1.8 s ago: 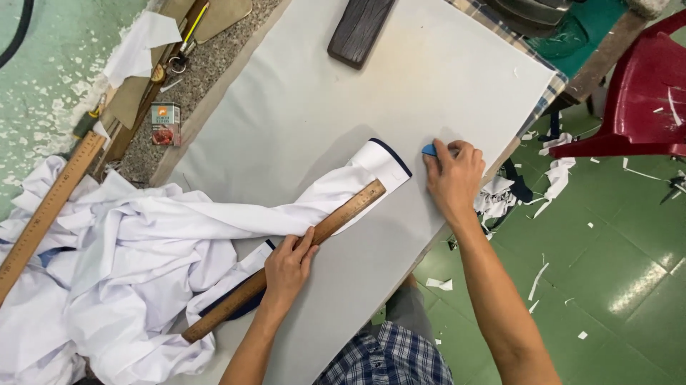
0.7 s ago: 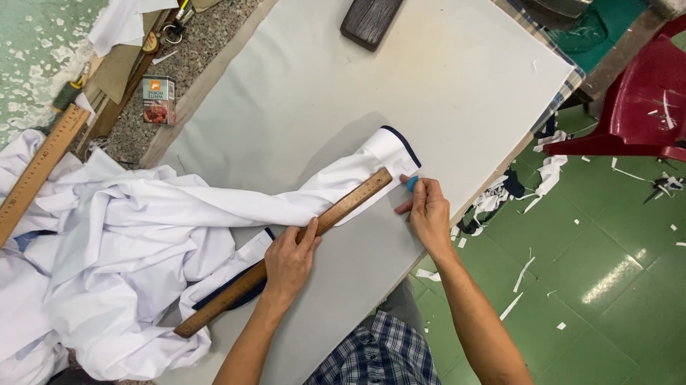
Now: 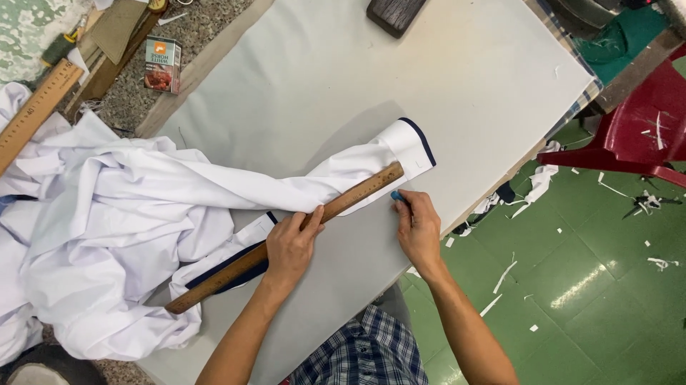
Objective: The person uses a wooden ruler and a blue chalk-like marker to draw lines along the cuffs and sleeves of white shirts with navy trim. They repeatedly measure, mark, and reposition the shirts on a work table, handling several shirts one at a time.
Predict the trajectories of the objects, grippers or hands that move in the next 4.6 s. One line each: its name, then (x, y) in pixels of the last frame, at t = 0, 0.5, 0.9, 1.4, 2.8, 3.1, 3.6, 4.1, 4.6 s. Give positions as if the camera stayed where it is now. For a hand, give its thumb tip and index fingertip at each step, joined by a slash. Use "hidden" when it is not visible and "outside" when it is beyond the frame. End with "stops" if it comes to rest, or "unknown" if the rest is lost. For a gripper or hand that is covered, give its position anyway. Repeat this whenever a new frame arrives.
wooden ruler: (285, 237) (284, 239) (284, 238) (284, 238) (388, 297) (420, 292) (421, 276) stops
blue tailor's chalk: (396, 196) (395, 190) (387, 191) (386, 190) (469, 105) (413, 171) (386, 181) (387, 187) (397, 179)
left hand: (321, 224)/(323, 208) (321, 224)/(322, 209) (321, 225)/(322, 209) (321, 225)/(322, 209) (393, 272)/(373, 268) (420, 264)/(399, 261) stops
right hand: (401, 200)/(399, 193) (400, 198)/(398, 189) (391, 198)/(390, 191) (391, 196)/(388, 191) (480, 110)/(475, 89) (424, 178)/(412, 165) (393, 188)/(383, 176) (393, 191)/(382, 183) (408, 182)/(392, 166)

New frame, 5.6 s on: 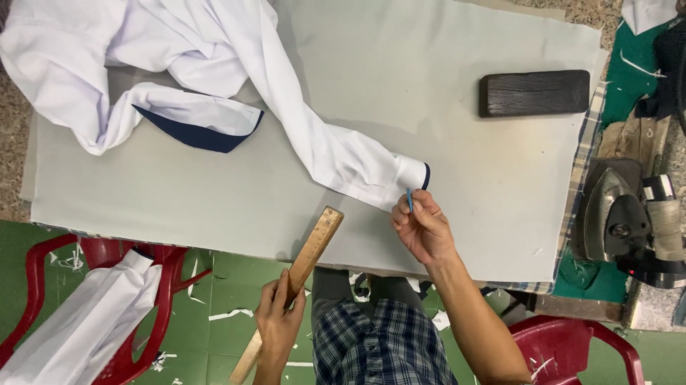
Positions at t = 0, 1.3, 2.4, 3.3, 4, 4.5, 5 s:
wooden ruler: (285, 297) (301, 298) (301, 299) (182, 274) (447, 137) (503, 126) (539, 113)
blue tailor's chalk: (409, 200) (369, 189) hidden (475, 185) (505, 367) (514, 278) (497, 166)
left hand: (300, 287)/(286, 272) (332, 271)/(319, 253) (332, 272)/(321, 253) (195, 279)/(165, 267) (415, 94)/(416, 101) (457, 106)/(445, 115) (207, 225)/(213, 217)
right hand: (414, 205)/(414, 195) (379, 195)/(370, 182) (371, 197)/(359, 188) (482, 192)/(483, 180) (491, 363)/(503, 360) (506, 280)/(515, 272) (502, 169)/(507, 160)

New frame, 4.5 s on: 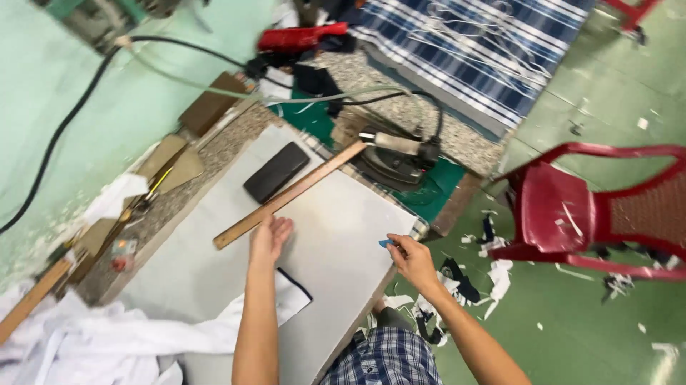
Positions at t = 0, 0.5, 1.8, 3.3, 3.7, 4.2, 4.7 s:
wooden ruler: (292, 194) (291, 172) stops
blue tailor's chalk: (386, 243) (327, 201) hidden hidden (306, 214) stops
white shirt with navy trim: (96, 342) (96, 342) (134, 331) (141, 349) (171, 323) (159, 352) outside
left hand: (267, 212)/(275, 217) outside (248, 307)/(252, 310) (186, 384)/outside (184, 384)/outside outside (171, 382)/(177, 368)
right hand: (389, 247)/(387, 238) (325, 203)/(324, 194) (272, 211)/(272, 193) (266, 259)/(255, 257) (314, 257)/(298, 237) (234, 285)/(245, 287) (227, 341)/(220, 314)

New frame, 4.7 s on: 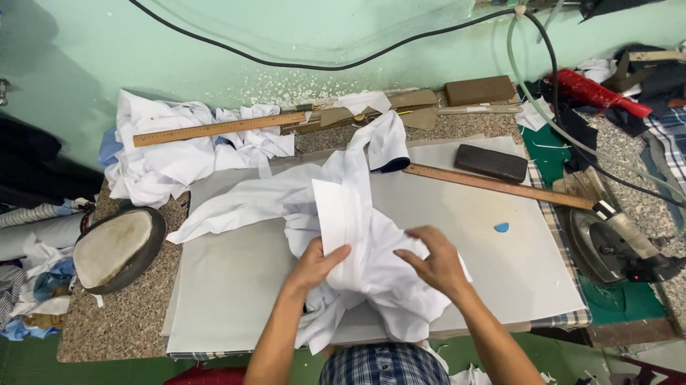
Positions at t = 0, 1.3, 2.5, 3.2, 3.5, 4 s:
blue tailor's chalk: (502, 227) hidden (490, 206) (483, 210) stops
white shirt with navy trim: (343, 235) (387, 242) hidden (338, 153) (317, 92) (250, 84)
cigarette pack: (349, 144) (349, 144) (349, 144) (349, 144) (349, 144) (350, 161)
left hand: (349, 245)/(355, 240) (406, 256)/(384, 227) unknown
right hand: (394, 255)/(402, 234) (464, 189)/(464, 185) (487, 210)/(492, 210) (448, 217)/(450, 213) (369, 218)/(370, 203) (355, 180)/(363, 164)

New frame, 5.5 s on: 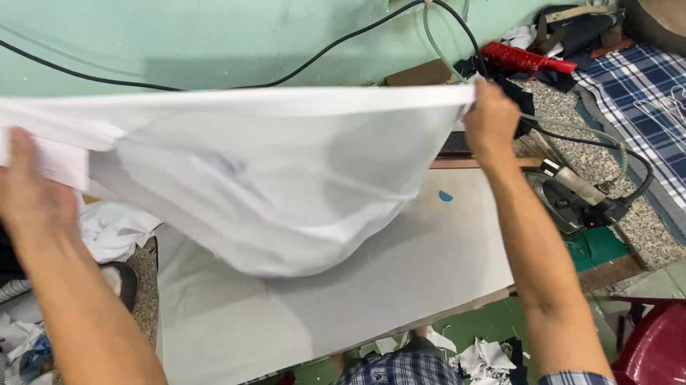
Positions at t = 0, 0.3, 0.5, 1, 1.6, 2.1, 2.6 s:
white shirt with navy trim: (279, 171) (252, 117) (278, 166) (266, 197) (281, 191) (277, 187) (287, 190)
right hand: (481, 103)/(475, 88) (548, 81)/(551, 62) (497, 134)/(484, 125) (367, 174)/(359, 168) (391, 158)/(378, 150) (385, 137)/(377, 131) (411, 160)/(403, 152)

